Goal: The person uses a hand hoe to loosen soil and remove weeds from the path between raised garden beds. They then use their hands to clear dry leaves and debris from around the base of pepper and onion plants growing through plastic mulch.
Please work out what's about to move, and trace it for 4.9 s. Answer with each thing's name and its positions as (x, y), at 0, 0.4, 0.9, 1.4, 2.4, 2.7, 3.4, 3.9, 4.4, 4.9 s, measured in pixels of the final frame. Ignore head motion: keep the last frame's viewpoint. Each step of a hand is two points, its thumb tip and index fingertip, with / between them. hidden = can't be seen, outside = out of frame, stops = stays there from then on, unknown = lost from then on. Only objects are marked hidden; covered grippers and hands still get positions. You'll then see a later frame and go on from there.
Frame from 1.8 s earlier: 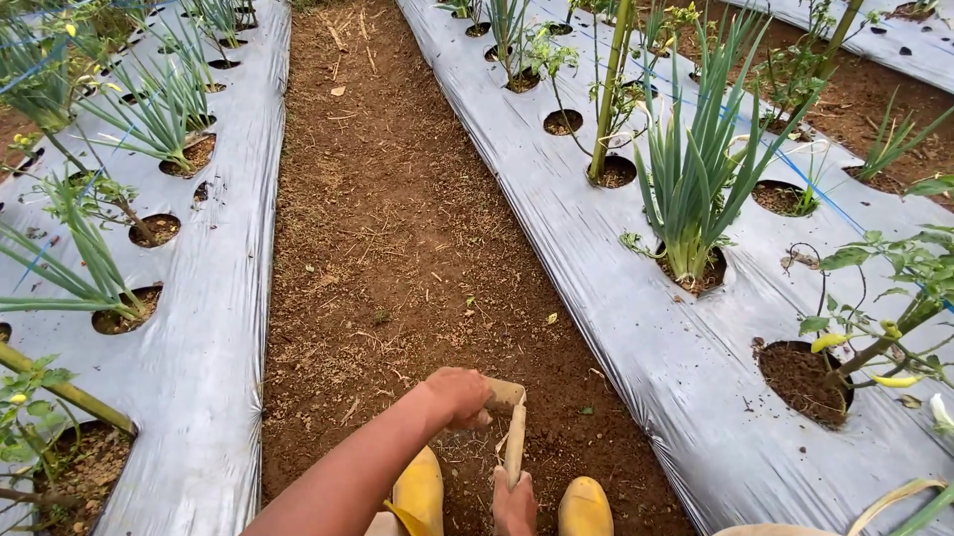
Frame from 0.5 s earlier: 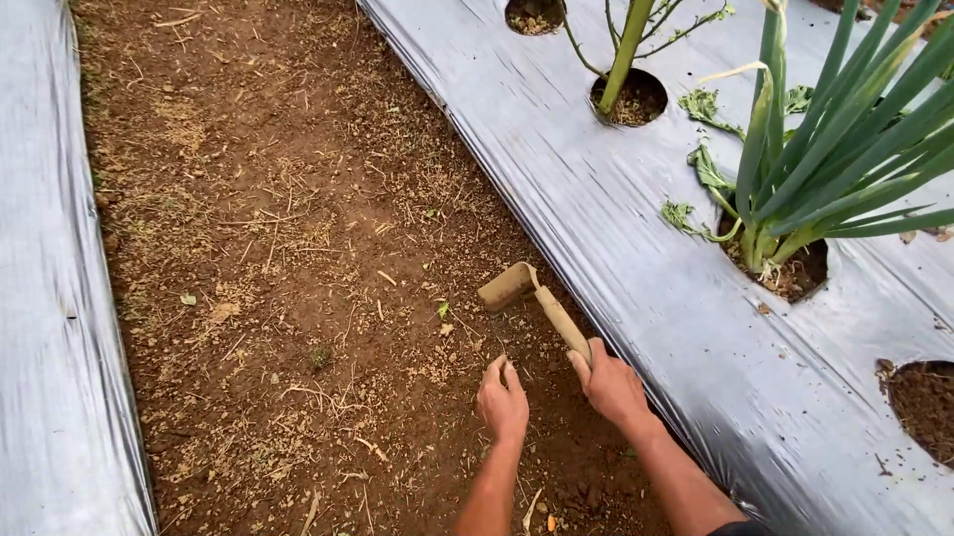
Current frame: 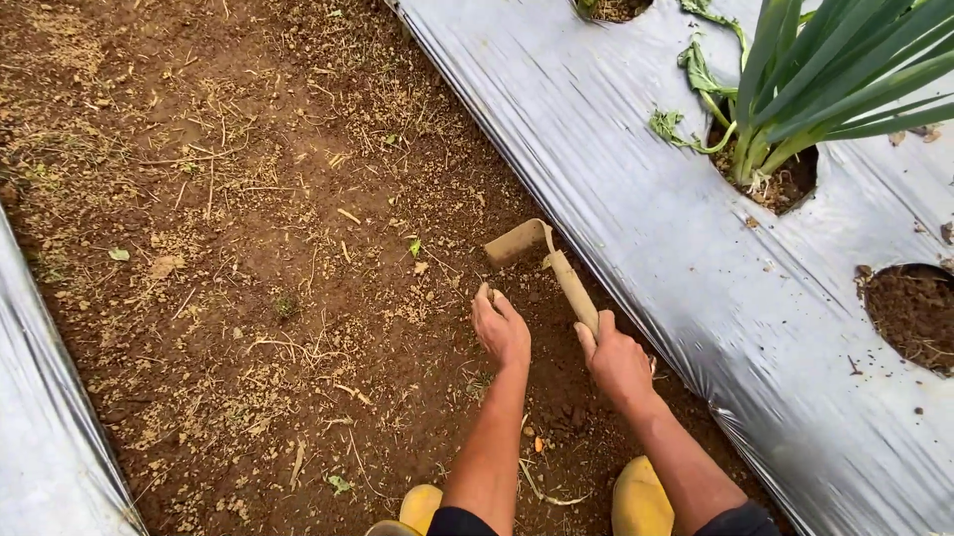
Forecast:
hand hoe with wooden handle: (562, 268) (564, 327) (537, 258) (554, 328) (554, 296) (535, 254) (515, 255) (550, 307) (560, 328) (572, 321)
left hand: (495, 296)/(486, 287) (498, 308)/(482, 298) (514, 350)/(496, 331) (499, 341)/(489, 329) (502, 342)/(490, 329) (504, 345)/(492, 330) (506, 347)/(494, 332) (501, 341)/(475, 333) (493, 341)/(490, 325) (493, 341)/(492, 327)
right hand: (576, 328)/(598, 329) (554, 392)/(565, 392) (539, 305)/(552, 315) (542, 385)/(549, 393) (550, 355)/(569, 367) (529, 309)/(542, 319) (519, 306)/(533, 316) (580, 352)/(596, 359) (547, 388)/(552, 396) (564, 378)/(573, 387)

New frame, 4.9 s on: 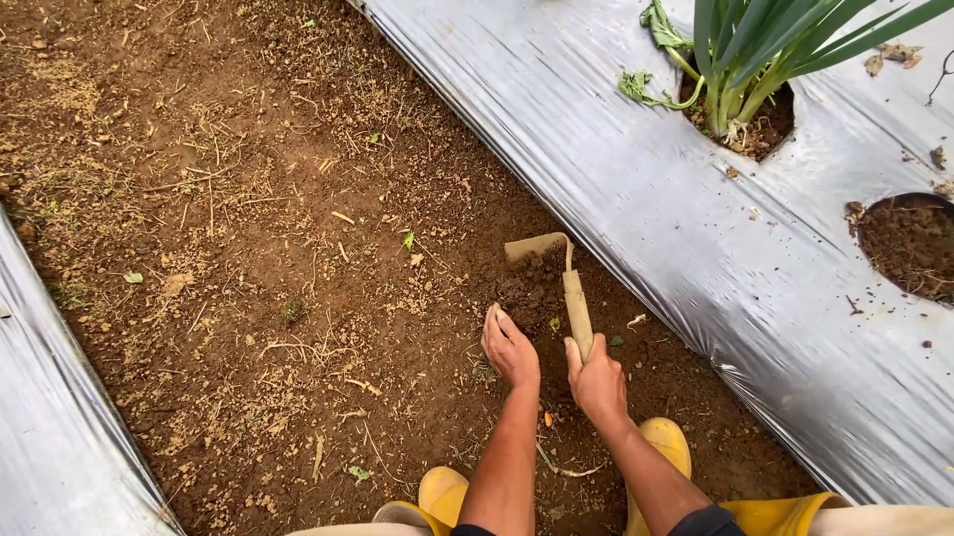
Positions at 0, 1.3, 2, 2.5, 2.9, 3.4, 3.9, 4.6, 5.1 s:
hand hoe with wooden handle: (574, 289) (556, 336) (559, 329) (548, 336) (561, 275) (547, 253) (551, 283) (526, 258) (526, 285)
handful of loose brown soil: (528, 287) (520, 325) (522, 323) (514, 323) (508, 318) (508, 318) (508, 318) (508, 318) (516, 321)
left hand: (499, 316)/(497, 304) (475, 328)/(483, 318) (474, 328)/(483, 317) (475, 328)/(481, 318) (476, 326)/(485, 314) (478, 324)/(487, 315) (478, 325)/(488, 315) (479, 326)/(488, 317) (471, 336)/(466, 333)
right hand: (570, 345)/(582, 353) (548, 393)/(544, 407) (545, 384)/(548, 396) (563, 389)/(534, 417) (546, 335)/(559, 343) (534, 311)/(550, 318) (539, 338)/(548, 346) (518, 313)/(530, 320) (562, 334)/(574, 315)

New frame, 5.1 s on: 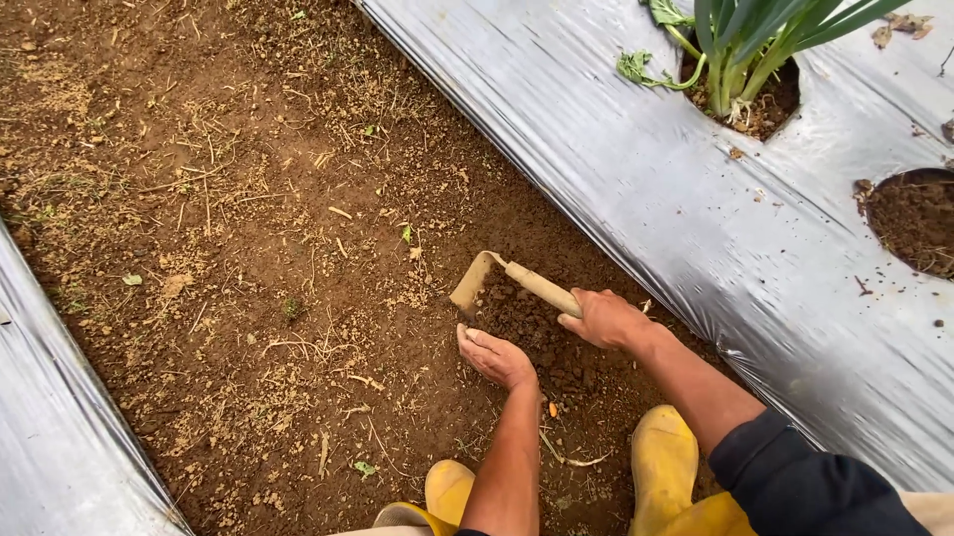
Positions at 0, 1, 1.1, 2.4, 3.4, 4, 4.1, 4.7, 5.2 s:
hand hoe with wooden handle: (525, 277) (583, 312) (578, 350) (567, 346) (560, 246) stops
handful of loose brown soil: (514, 314) (526, 313) (532, 324) (525, 329) (518, 306) (522, 327) (525, 325) (633, 209) (829, 61)
left hand: (471, 330)/(465, 327) (481, 325)/(464, 316) (478, 325)/(464, 317) (475, 329)/(467, 316) (494, 320)/(492, 300) (494, 324)/(503, 308) (495, 321)/(508, 306) (599, 182)/(618, 166) (796, 13)/(747, 54)
right hand: (562, 325)/(574, 305) (568, 380)/(579, 377) (556, 420)/(570, 414) (558, 417)/(562, 412) (535, 330)/(540, 297) (547, 311)/(528, 303) (545, 309)/(528, 305) (654, 189)/(639, 181) (898, 14)/(862, 16)

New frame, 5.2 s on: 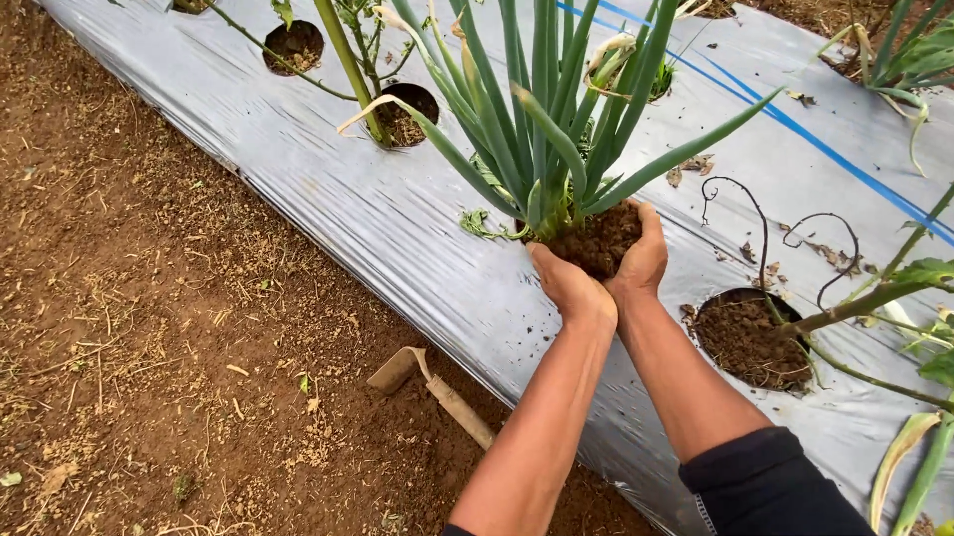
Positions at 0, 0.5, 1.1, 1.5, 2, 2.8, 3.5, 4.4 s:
handful of loose brown soil: (595, 240) (565, 248) (558, 259) (569, 252) (571, 251) (565, 251) (572, 240) (564, 242)
left hand: (537, 222)/(531, 236) (587, 271)/(543, 246) (526, 253)/(512, 236) (525, 246)/(523, 208) (539, 260)/(526, 226) (532, 263)/(529, 222) (539, 286)/(528, 244) (432, 384)/(439, 361)
right hand: (636, 199)/(619, 194) (588, 207)/(580, 185) (584, 203)/(565, 188) (584, 188)/(576, 170) (584, 196)/(584, 197) (594, 239)/(597, 212) (548, 294)/(552, 275) (494, 383)/(489, 382)

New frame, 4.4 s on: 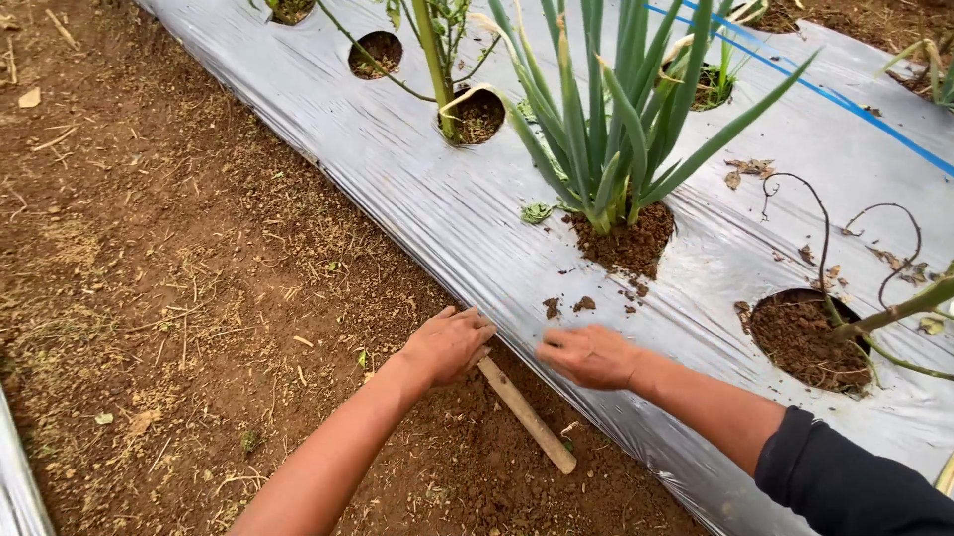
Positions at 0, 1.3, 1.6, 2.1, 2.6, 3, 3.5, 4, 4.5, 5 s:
hand hoe with wooden handle: (493, 374) (345, 352) (216, 346) (122, 418) (116, 469) (109, 481) (195, 504) (122, 485) (150, 477) (198, 484)
left hand: (488, 355)/(493, 336) (390, 403)/(402, 395) (378, 423)/(396, 392) (257, 447)/(268, 462) outside outside outside outside outside outside
right hand: (546, 359)/(541, 358) (370, 348)/(395, 322) (268, 340)/(285, 308) (164, 422)/(191, 404) (166, 481)/(179, 470) (157, 503)/(181, 496) (255, 511)/(263, 503) (186, 507)/(195, 494) (213, 495)/(220, 478) (265, 487)/(263, 474)

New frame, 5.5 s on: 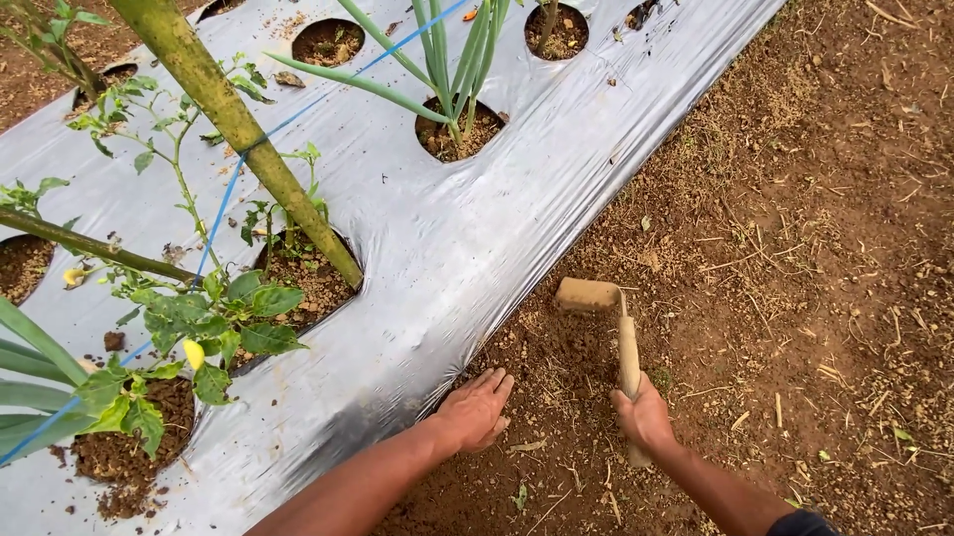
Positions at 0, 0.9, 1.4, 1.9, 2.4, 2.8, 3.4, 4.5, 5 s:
hand hoe with wooden handle: (628, 335) (618, 365) (600, 362) (586, 353) (584, 331) (596, 351) (586, 379) (616, 336) (618, 406)
left hand: (503, 420)/(511, 377) (511, 428)/(517, 383) (508, 433)/(514, 388) (509, 438)/(516, 391) (512, 443)/(520, 398) (509, 465)/(509, 421) (515, 436)/(525, 405) (524, 455)/(537, 416) (531, 450)/(543, 405)
right hand: (616, 396)/(617, 386) (621, 430)/(622, 412) (608, 427)/(605, 405) (600, 412)/(594, 399) (600, 385)/(597, 370) (619, 408)/(609, 389) (617, 421)/(612, 426) (626, 397)/(622, 380) (636, 476)/(638, 445)

